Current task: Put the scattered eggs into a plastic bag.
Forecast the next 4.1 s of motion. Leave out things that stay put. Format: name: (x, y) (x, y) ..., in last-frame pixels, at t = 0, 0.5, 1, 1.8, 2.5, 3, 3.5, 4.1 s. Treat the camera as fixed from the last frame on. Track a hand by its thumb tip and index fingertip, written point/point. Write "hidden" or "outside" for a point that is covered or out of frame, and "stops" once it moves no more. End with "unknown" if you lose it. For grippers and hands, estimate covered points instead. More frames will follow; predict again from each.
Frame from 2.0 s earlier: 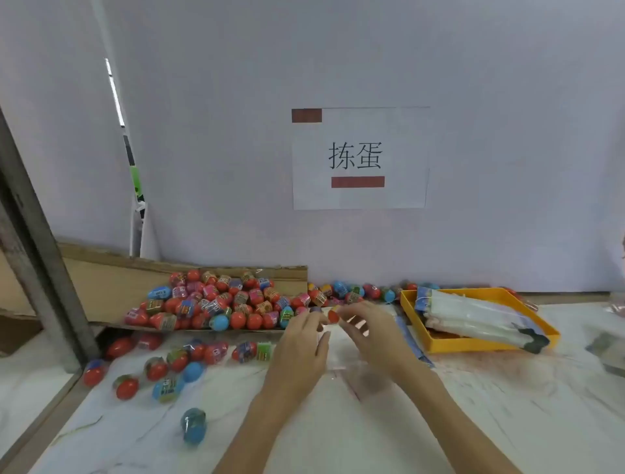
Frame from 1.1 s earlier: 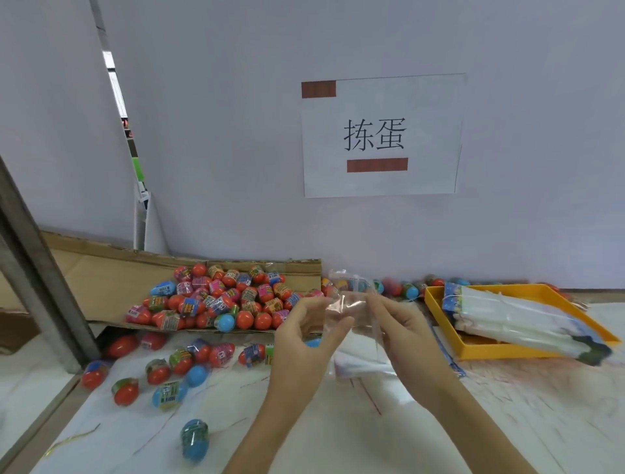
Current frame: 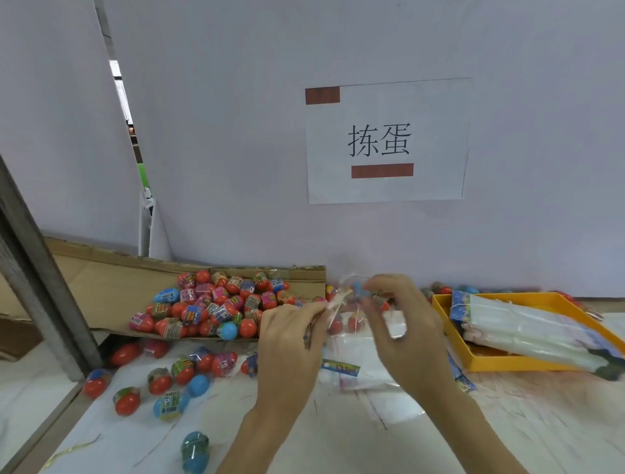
clear plastic bag with blue header: (347, 324) (337, 317) (333, 315) (321, 311) (346, 300) (339, 314) (317, 310) (321, 305)
red egg with gold-brown wrapper: hidden hidden hidden hidden (354, 322) (354, 322) (353, 322) (360, 285)
left hand: (328, 311)/(324, 303) (328, 325)/(324, 313) (334, 328)/(322, 300) (322, 324)/(306, 282) (347, 338)/(298, 278) (332, 338)/(323, 302) (324, 324)/(304, 307) (335, 329)/(309, 306)
right hand: (366, 299)/(366, 285) (337, 324)/(340, 321) (344, 319)/(342, 308) (350, 316)/(335, 304) (363, 316)/(351, 286) (332, 327)/(317, 318) (365, 317)/(345, 300) (360, 287)/(367, 275)

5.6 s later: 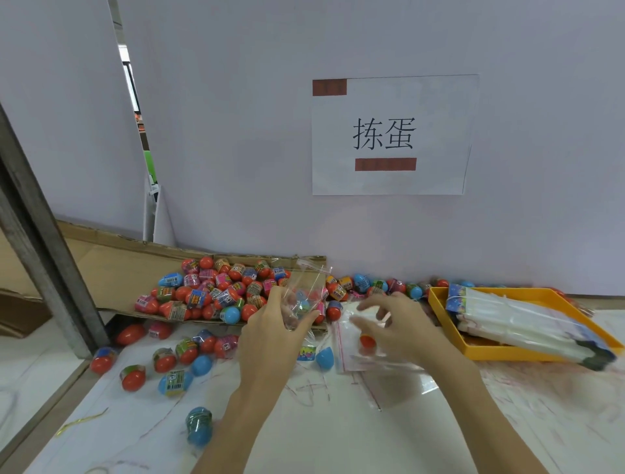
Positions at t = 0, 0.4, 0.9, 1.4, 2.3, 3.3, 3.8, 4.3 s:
clear plastic bag with blue header: (304, 298) (311, 301) (321, 306) (322, 308) (289, 296) (310, 299) (317, 296) (315, 303)
red egg with gold-brown wrapper: (367, 342) (360, 281) (339, 294) (317, 300) (275, 311) (296, 315) stops
red egg with blue wrapper: hidden hidden hidden hidden hidden (345, 286) (360, 267) (337, 287)
left hand: (319, 308)/(294, 300) (328, 315)/(302, 301) (339, 325)/(314, 291) (333, 318)/(322, 306) (307, 294)/(284, 298) (309, 309)/(306, 298) (317, 316)/(314, 298) (322, 314)/(314, 297)
right hand: (353, 315)/(357, 308) (353, 292)/(365, 271) (335, 300)/(329, 284) (332, 300)/(320, 311) (335, 320)/(325, 301) (364, 280)/(348, 272) (358, 273)/(363, 260) (333, 299)/(342, 278)

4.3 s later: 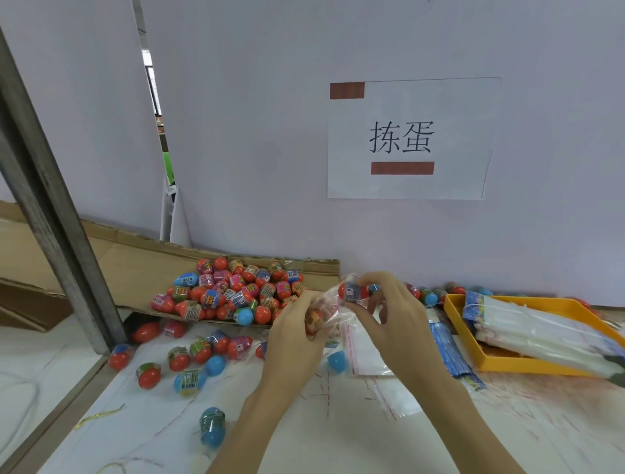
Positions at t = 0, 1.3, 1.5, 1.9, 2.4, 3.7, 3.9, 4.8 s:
clear plastic bag with blue header: (329, 307) (329, 297) (305, 295) (286, 290) (322, 297) (286, 304) (288, 304) (328, 305)
red egg with gold-brown wrapper: (313, 320) (310, 317) (292, 315) (280, 311) (309, 320) (280, 329) (282, 331) hidden
red egg with blue wrapper: (352, 291) hidden hidden hidden hidden (301, 316) (303, 316) hidden
red egg with pink wrapper: hidden hidden hidden hidden (358, 275) (275, 305) (280, 310) (323, 312)
blue egg with green wrapper: hidden hidden hidden hidden hidden (321, 310) (322, 310) (344, 287)
left hand: (335, 319)/(328, 301) (344, 318)/(325, 286) (318, 306)/(306, 288) (312, 296)/(294, 290) (339, 319)/(313, 297) (266, 283)/(280, 288) (278, 297)/(282, 288) (333, 317)/(319, 277)
right hand: (348, 303)/(357, 282) (345, 304)/(337, 298) (350, 295)/(348, 280) (335, 322)/(325, 310) (359, 285)/(370, 261) (320, 328)/(308, 306) (325, 317)/(317, 296) (345, 300)/(345, 274)

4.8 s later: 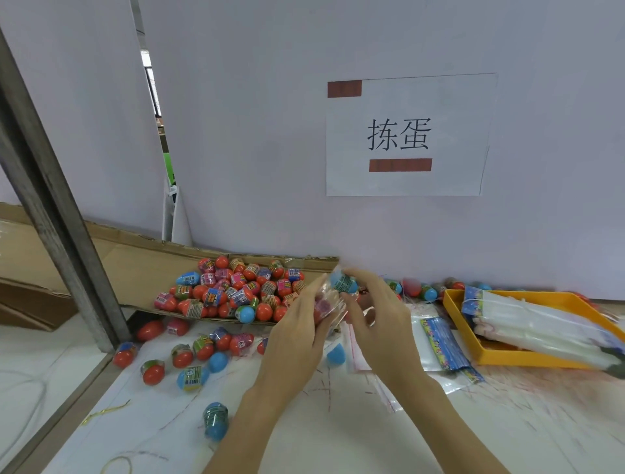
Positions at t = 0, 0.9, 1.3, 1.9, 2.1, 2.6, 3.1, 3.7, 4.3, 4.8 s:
clear plastic bag with blue header: (328, 301) (329, 297) (329, 301) (326, 322) (328, 327) (329, 332) (331, 333) (335, 347) (333, 350) (339, 351)
red egg with gold-brown wrapper: hidden hidden hidden (313, 343) (318, 345) (317, 349) (320, 353) (323, 363) (324, 368) (332, 368)
red egg with blue wrapper: hidden hidden hidden (335, 345) (340, 346) (341, 350) (344, 351) (345, 364) (348, 368) (356, 368)
red egg with pink wrapper: (323, 308) (319, 309) (320, 313) (322, 320) (322, 322) (323, 328) (327, 332) (333, 339) (330, 345) (336, 346)
blue egg with green wrapper: (344, 283) (339, 295) (339, 299) (336, 315) (339, 316) (342, 321) (345, 323) (346, 333) (348, 339) (354, 340)
left hand: (332, 312)/(319, 274) (330, 314)/(327, 272) (341, 316)/(331, 270) (332, 297)/(320, 276) (335, 305)/(330, 288) (330, 305)/(331, 297) (334, 301)/(320, 283) (332, 301)/(341, 290) (326, 302)/(337, 289) (331, 305)/(339, 293)
right hand: (344, 296)/(344, 271) (341, 300)/(343, 284) (342, 297)/(339, 287) (343, 301)/(336, 293) (345, 297)/(342, 296) (346, 299)/(342, 290) (346, 300)/(339, 293) (344, 300)/(328, 288) (335, 305)/(336, 297) (342, 304)/(342, 293)

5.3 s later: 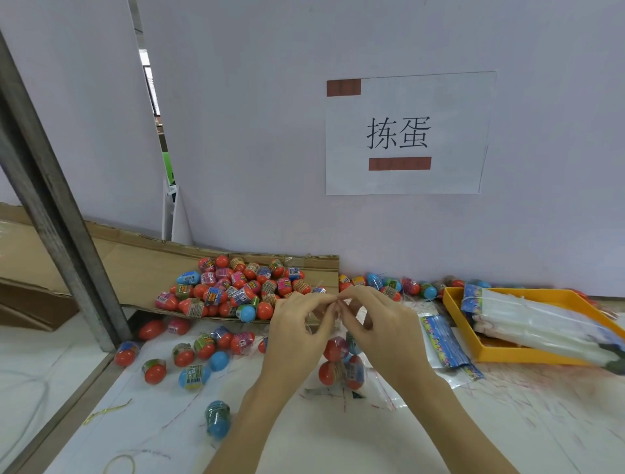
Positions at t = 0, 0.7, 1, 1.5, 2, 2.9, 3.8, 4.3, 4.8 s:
clear plastic bag with blue header: (338, 354) (317, 333) (303, 322) (314, 327) (320, 328) (331, 334) (335, 339) (333, 337) (337, 331)
red egg with gold-brown wrapper: (330, 372) (305, 354) (290, 345) (303, 348) (310, 347) (324, 352) (328, 353) (327, 351) (328, 347)
red egg with blue wrapper: (353, 372) (330, 354) (309, 344) (326, 347) (333, 346) (347, 349) (350, 349) (349, 348) (351, 341)
red egg with pink wrapper: (336, 349) (309, 330) (295, 322) (307, 325) (313, 324) (325, 330) (328, 330) stops
blue egg with green wrapper: (353, 344) (332, 321) (315, 316) (330, 317) (335, 316) (344, 318) (348, 319) (346, 316) (346, 312)
left hand: (334, 307)/(341, 296) (294, 292)/(302, 292) (276, 284)/(283, 281) (290, 285)/(296, 280) (295, 287)/(301, 281) (309, 301)/(310, 295) (306, 309)/(314, 297) (303, 301)/(313, 296) (316, 310)/(315, 295)
right hand: (339, 306)/(341, 297) (380, 292)/(382, 295) (384, 313)/(382, 310) (390, 297)/(379, 287) (342, 302)/(339, 293) (357, 298)/(352, 294) (367, 307)/(359, 300) (368, 307)/(357, 304) (360, 299)/(365, 286)

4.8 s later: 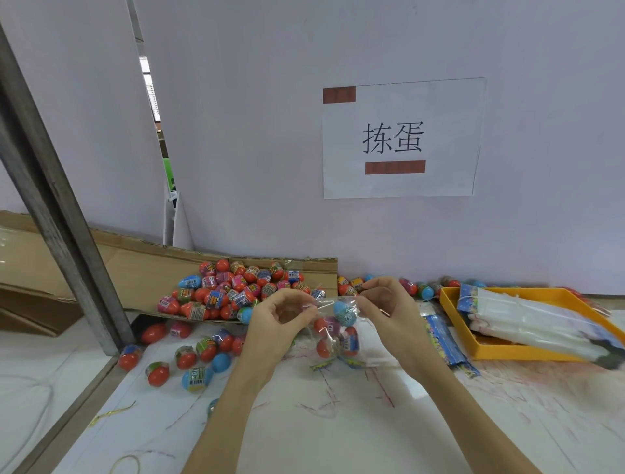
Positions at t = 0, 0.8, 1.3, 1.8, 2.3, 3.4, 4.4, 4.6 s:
clear plastic bag with blue header: (336, 331) (333, 316) (336, 316) (331, 317) (340, 318) (336, 324) (333, 322) (332, 328)
red egg with gold-brown wrapper: (327, 347) (346, 328) (354, 327) (347, 330) (335, 330) (322, 319) (343, 312) (343, 324)
red egg with blue wrapper: (350, 341) (340, 305) (343, 303) (337, 307) (356, 320) (330, 339) (317, 328) (322, 327)
red egg with pink wrapper: (327, 326) (326, 328) (332, 329) (327, 333) (338, 310) (340, 315) (338, 334) (336, 345)
blue egg with green wrapper: (345, 313) (314, 308) (319, 313) (311, 318) (341, 294) (356, 327) (329, 348) (320, 350)
left hand: (315, 311)/(314, 297) (306, 291)/(307, 289) (312, 287)/(321, 292) (308, 287)/(316, 297) (329, 303)/(327, 289) (320, 297)/(325, 294) (321, 298)/(324, 297) (327, 304)/(323, 301)
right hand: (358, 299)/(363, 287) (353, 290)/(347, 289) (360, 286)/(349, 288) (356, 287)/(349, 291) (358, 285)/(347, 289) (349, 293)/(344, 299) (355, 298)/(341, 305) (352, 289)/(350, 327)

